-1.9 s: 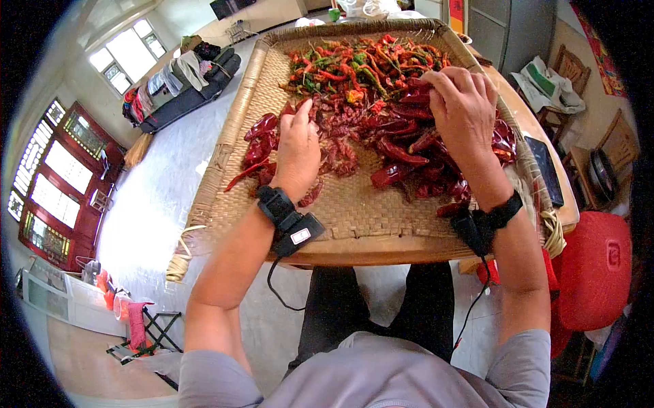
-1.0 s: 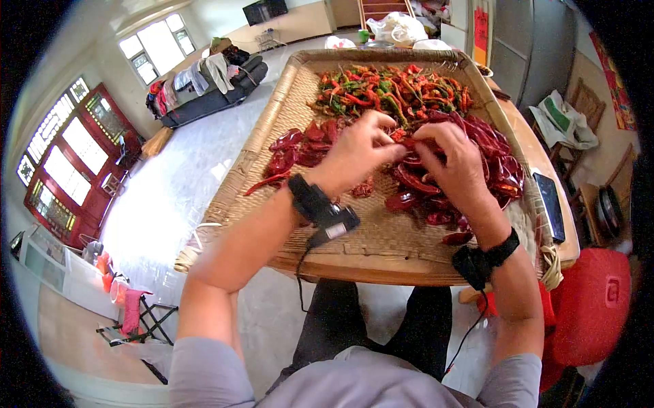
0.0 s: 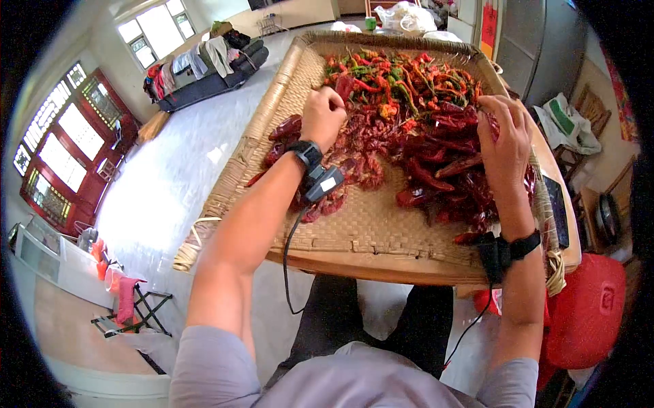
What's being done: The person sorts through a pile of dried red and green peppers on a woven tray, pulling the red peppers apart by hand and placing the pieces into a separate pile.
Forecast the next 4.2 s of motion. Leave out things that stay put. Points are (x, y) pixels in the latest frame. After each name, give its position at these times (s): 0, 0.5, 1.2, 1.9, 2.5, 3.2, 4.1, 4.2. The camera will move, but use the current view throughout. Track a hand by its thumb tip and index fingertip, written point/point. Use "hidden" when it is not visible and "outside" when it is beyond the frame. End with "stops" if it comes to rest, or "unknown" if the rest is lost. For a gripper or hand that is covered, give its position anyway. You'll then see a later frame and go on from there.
glossy dark red dried pepper: (343, 87) (319, 45) (334, 62) (347, 78) (401, 91) (369, 99) hidden hidden
left hand: (340, 111)/(337, 107) (336, 67)/(327, 61) (322, 82)/(331, 76) (355, 104)/(350, 92) (390, 106)/(390, 95) (357, 108)/(357, 100) (341, 123)/(337, 114) (339, 134)/(332, 123)
right hand: (483, 115)/(485, 98) (387, 128)/(382, 128) (283, 199)/(289, 192) (288, 241)/(305, 218) (423, 81)/(413, 91) (448, 92)/(458, 76) (435, 104)/(429, 84) (448, 107)/(441, 88)

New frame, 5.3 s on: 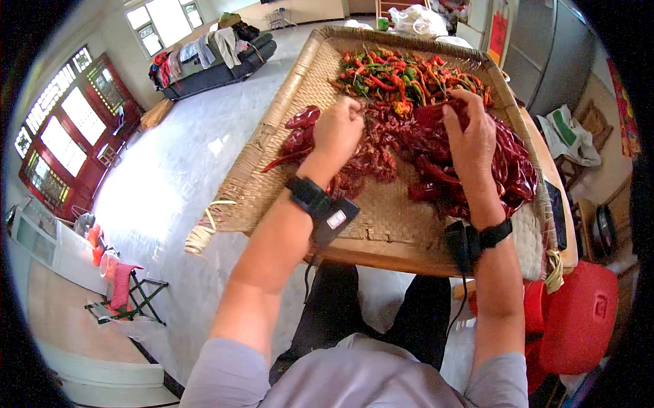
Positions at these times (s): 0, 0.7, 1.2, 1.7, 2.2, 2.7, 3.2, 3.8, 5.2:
left hand: (362, 120)/(356, 110) (336, 123)/(333, 107) (395, 126)/(395, 114) (314, 103)/(312, 89) (324, 123)/(318, 114) (371, 106)/(364, 100) (368, 127)/(362, 121) (348, 144)/(349, 132) (318, 140)/(327, 134)
right hand: (446, 108)/(455, 95) (465, 109)/(470, 95) (416, 131)/(414, 114) (447, 115)/(446, 107) (443, 118)/(442, 107) (407, 140)/(408, 110) (422, 124)/(425, 108) (427, 126)/(427, 116) (425, 128)/(423, 119)

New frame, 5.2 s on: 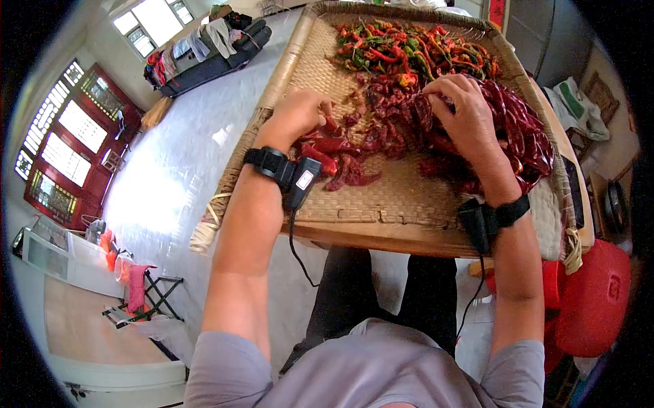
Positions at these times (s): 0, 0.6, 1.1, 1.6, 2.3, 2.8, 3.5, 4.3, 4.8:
shiny red dried pepper: hidden hidden hidden hidden (336, 130) (338, 135) (339, 133) (366, 144) (405, 118)
left hand: (320, 120)/(328, 112) (327, 99)/(315, 84) (312, 110)/(309, 98) (325, 109)/(323, 99) (373, 85)/(377, 81) (379, 87)/(378, 87) (354, 72)/(363, 79) (385, 94)/(398, 95) (358, 183)/(366, 165)
right hand: (434, 98)/(432, 89) (432, 98)/(431, 90) (431, 102)/(429, 95) (428, 105)/(426, 99) (409, 120)/(405, 95) (426, 101)/(414, 90) (419, 107)/(406, 85) (393, 132)/(381, 119) (428, 98)/(428, 79)

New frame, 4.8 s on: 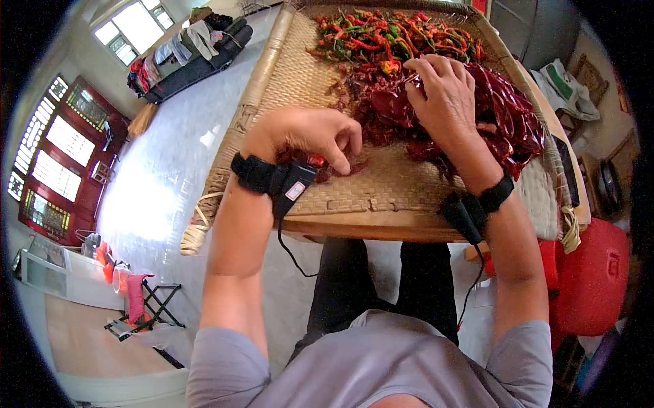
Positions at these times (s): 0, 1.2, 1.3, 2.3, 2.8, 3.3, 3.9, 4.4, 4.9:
long bright red pepper: (317, 137) (317, 137) (317, 137) (317, 137) (317, 137) (309, 154) (342, 89) (365, 92) (374, 98)
left hand: (346, 173)/(353, 154) (327, 133)/(331, 117) (329, 123)/(330, 109) (358, 140)/(357, 129) (295, 138)/(315, 110) (297, 160)/(305, 142) (335, 94)/(326, 86) (356, 86)/(355, 58) (327, 174)/(349, 133)
right hand: (411, 83)/(411, 63) (410, 85)/(407, 70) (410, 85)/(407, 70) (414, 83)/(408, 65) (416, 81)/(409, 67) (413, 84)/(408, 72) (407, 87)/(405, 78) (409, 88)/(407, 78) (413, 86)/(410, 77)

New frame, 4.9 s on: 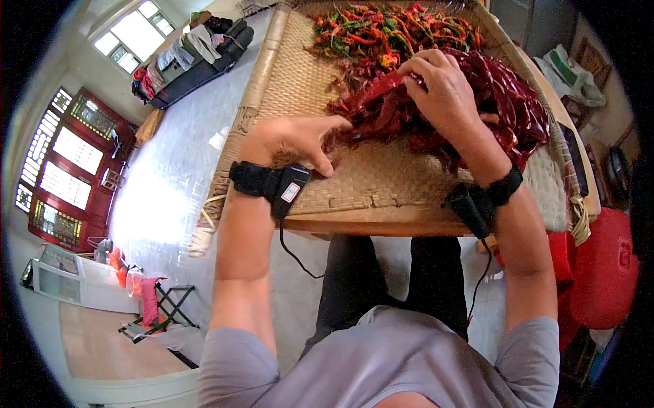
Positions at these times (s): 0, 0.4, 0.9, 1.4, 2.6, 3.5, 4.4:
long bright red pepper: (372, 93) (364, 95) (361, 84) (358, 74) hidden hidden hidden
left hand: (328, 171)/(349, 129) (327, 130)/(332, 113) (353, 106)/(350, 73) (337, 81)/(334, 83) (311, 74)/(300, 73) (334, 79)/(331, 81) (357, 91)/(352, 85)
right hand: (410, 77)/(406, 69) (404, 81)/(394, 69) (398, 94)/(390, 82) (410, 99)/(390, 71) (387, 99)/(376, 76) (385, 102)/(383, 81) (386, 82)/(385, 68)

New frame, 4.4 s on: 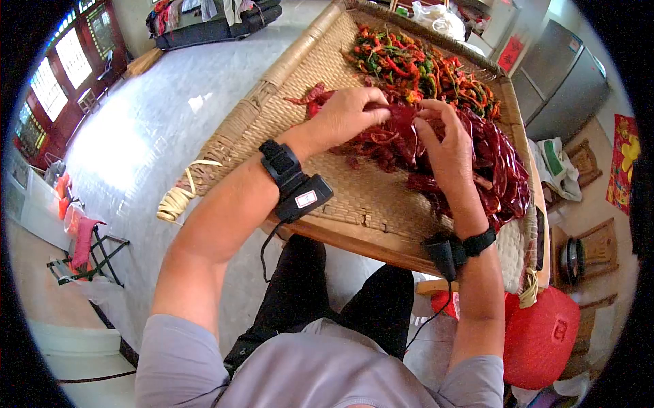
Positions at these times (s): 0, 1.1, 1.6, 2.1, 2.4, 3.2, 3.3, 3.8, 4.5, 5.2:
curved dark red dried pepper: hidden hidden hidden hidden hidden (356, 77) (343, 81) (386, 90) stops
left hand: (389, 116)/(383, 108) (360, 89)/(353, 88) (377, 115)/(383, 103) (396, 116)/(387, 105) (345, 74)/(316, 56) (362, 78)/(351, 73) (340, 75)/(322, 60) (383, 136)/(391, 123) (393, 149)/(398, 131) (397, 104)/(392, 89)
right hand: (419, 120)/(423, 107) (455, 112)/(446, 106) (415, 143)/(416, 118) (427, 125)/(430, 107) (421, 140)/(428, 119) (432, 125)/(437, 107) (425, 132)/(431, 112) (408, 152)/(405, 128) (457, 116)/(462, 102) (468, 118)/(476, 104)

